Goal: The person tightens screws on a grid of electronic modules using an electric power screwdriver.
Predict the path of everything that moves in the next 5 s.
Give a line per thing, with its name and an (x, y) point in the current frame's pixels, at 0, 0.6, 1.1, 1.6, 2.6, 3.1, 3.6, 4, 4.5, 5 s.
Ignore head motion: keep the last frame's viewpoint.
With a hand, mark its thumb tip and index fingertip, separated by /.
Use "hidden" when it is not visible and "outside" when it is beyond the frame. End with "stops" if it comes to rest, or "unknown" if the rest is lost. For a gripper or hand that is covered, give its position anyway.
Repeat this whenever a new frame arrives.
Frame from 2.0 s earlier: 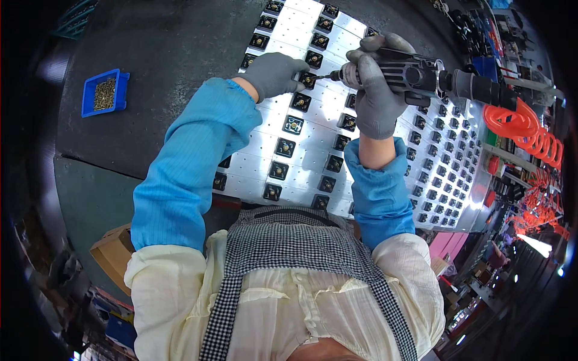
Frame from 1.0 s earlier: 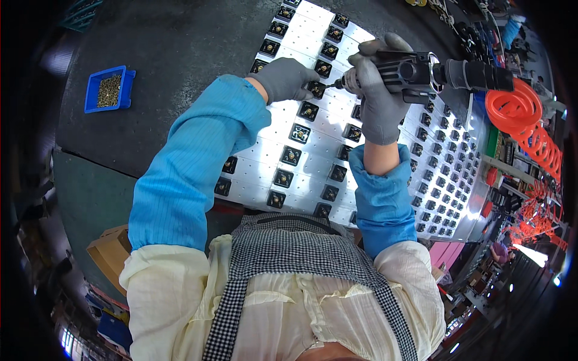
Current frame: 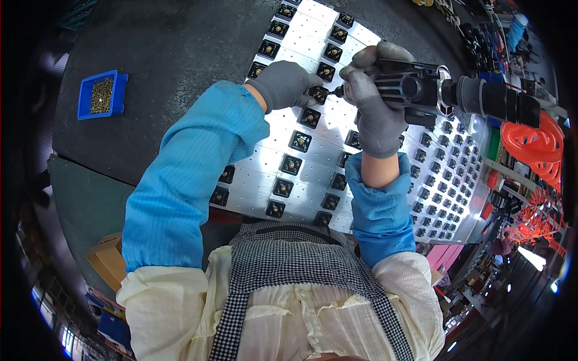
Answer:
pneumatic screwdriver with orange coiled hose: (411, 91) (412, 83) (411, 78) (447, 84) (419, 66) (420, 58) (419, 55) (415, 51) (410, 48) (411, 43)
left hand: (308, 104)/(316, 85) (310, 103)/(316, 83) (310, 103)/(317, 84) (313, 84)/(317, 61) (313, 82)/(320, 64) stops
right hand: (354, 73)/(374, 50) (356, 71)/(378, 45) (358, 70)/(382, 41) (411, 63)/(440, 43) (358, 52)/(380, 23) (372, 43)/(395, 21) (371, 41)/(393, 21) (366, 39)/(390, 15) (359, 36)/(381, 13) (362, 36)/(384, 13)

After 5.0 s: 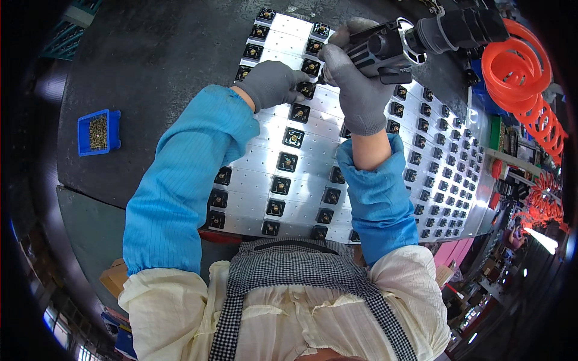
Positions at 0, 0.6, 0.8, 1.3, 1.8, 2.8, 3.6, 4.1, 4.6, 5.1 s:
pneumatic screwdriver with orange coiled hose: (381, 51) (386, 51) (385, 53) (448, 76) (423, 56) (389, 26) (395, 26) (386, 21) stops
left hand: (299, 99)/(305, 81) (300, 100)/(305, 80) (299, 100)/(304, 80) (295, 95)/(298, 74) (300, 71)/(304, 52) (304, 78)/(309, 59) stops
right hand: (328, 52)/(349, 23) (334, 49)/(352, 24) (333, 54)/(352, 27) (401, 57)/(421, 25) (381, 36)/(409, 16) (344, 27)/(358, 0) (348, 22)/outside (338, 19)/(357, 0) stops

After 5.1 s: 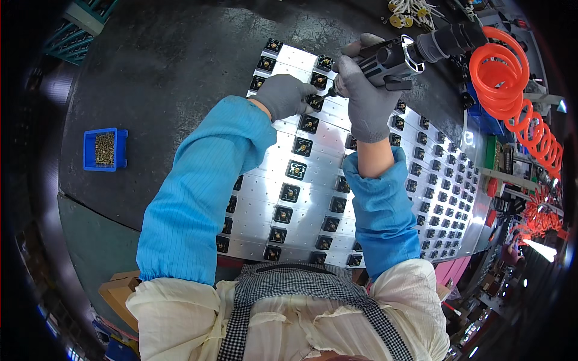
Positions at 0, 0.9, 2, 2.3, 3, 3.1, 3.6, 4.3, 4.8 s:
pneumatic screwdriver with orange coiled hose: (388, 60) (425, 72) (401, 41) (398, 40) (394, 40) (389, 35) (388, 34) (392, 37) (418, 41)
left hand: (310, 111)/(315, 92) (301, 82)/(304, 63) (315, 91)/(320, 74) (314, 90)/(321, 73) (314, 91)/(321, 74) (313, 91)/(320, 74) (313, 91)/(320, 73) (313, 93)/(318, 75) (318, 66)/(319, 50)
right hand: (344, 60)/(360, 43) (392, 54)/(412, 37) (363, 35)/(379, 16) (354, 33)/(375, 16) (350, 34)/(368, 18) (349, 33)/(366, 16) (346, 33)/(364, 16) (356, 34)/(373, 16) (382, 24)/(405, 13)

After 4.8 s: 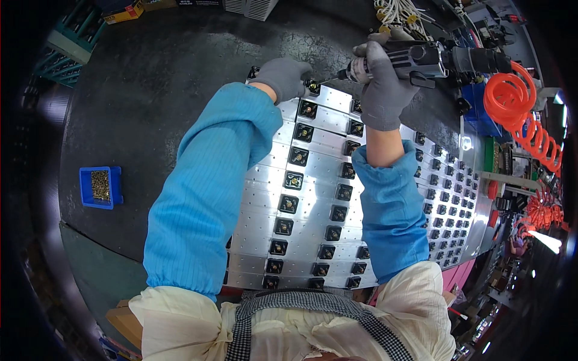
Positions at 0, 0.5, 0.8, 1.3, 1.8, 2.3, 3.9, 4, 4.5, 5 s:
pneumatic screwdriver with orange coiled hose: (412, 62) (393, 57) (411, 66) (401, 59) (385, 35) (377, 30) (489, 163) (490, 181) (482, 261) (459, 279)
left hand: (308, 91)/(309, 73) (309, 97)/(314, 80) (309, 97)/(313, 80) (309, 96)/(313, 80) (310, 97)/(314, 80) (309, 98)/(313, 81) (229, 72)/(235, 38) (197, 103)/(203, 65) (117, 280)/(102, 260) (176, 306)/(158, 287)
right hand: (373, 46)/(397, 31) (353, 51)/(373, 31) (367, 51)/(391, 33) (360, 47)/(379, 28) (342, 37)/(353, 19) (336, 36)/(348, 18) (491, 153)/(501, 131) (490, 173)/(502, 152) (495, 267)/(499, 250) (478, 285)/(478, 277)

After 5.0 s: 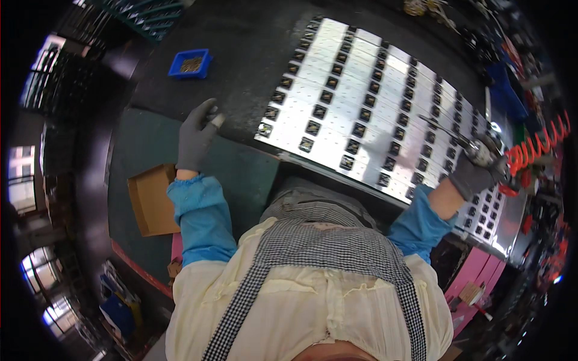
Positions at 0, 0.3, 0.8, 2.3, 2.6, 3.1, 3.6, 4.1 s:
pneumatic screwdriver with orange coiled hose: (482, 154) (485, 160) (434, 122) (446, 191) (475, 187) (507, 175) (488, 101) (448, 34)
spare gray glove with green cuff: hidden hidden (244, 336) hidden (170, 248) (232, 110) (236, 76) (236, 76)
left hand: (219, 119)/(213, 103) (228, 143)/(249, 124) (237, 238)/(254, 220) (201, 199)/(195, 186) (171, 213)/(167, 200) (211, 108)/(214, 104) (261, 46)/(253, 37) (380, 37)/(381, 30)
right hand: (504, 161)/(500, 149) (501, 158)/(498, 150) (450, 109)/(438, 106) (441, 180)/(431, 177) (481, 173)/(473, 173) (509, 171)/(514, 155) (481, 89)/(491, 77) (433, 22)/(446, 20)

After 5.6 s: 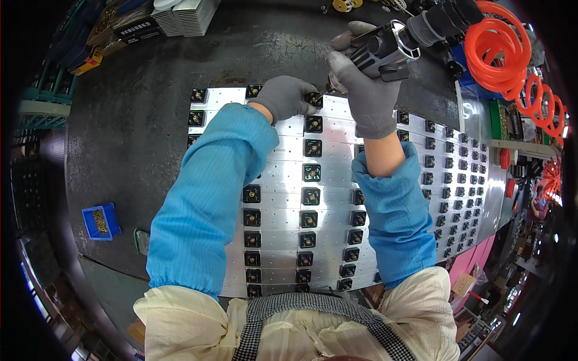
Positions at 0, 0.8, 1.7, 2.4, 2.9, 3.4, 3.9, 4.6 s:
pneumatic screwdriver with orange coiled hose: (382, 51) (382, 49) (428, 112) (392, 117) (394, 105) (392, 99) (390, 92) (386, 85)
left hand: (313, 113)/(314, 94) (311, 112)/(312, 92) (307, 128)/(308, 105) (308, 135)/(310, 113) stops
right hand: (334, 57)/(350, 28) (334, 57)/(352, 30) (385, 98)/(408, 66) (337, 119)/(347, 85) (341, 100)/(360, 63) (338, 97)/(358, 63) (338, 93)/(357, 60) (333, 91)/(352, 60)

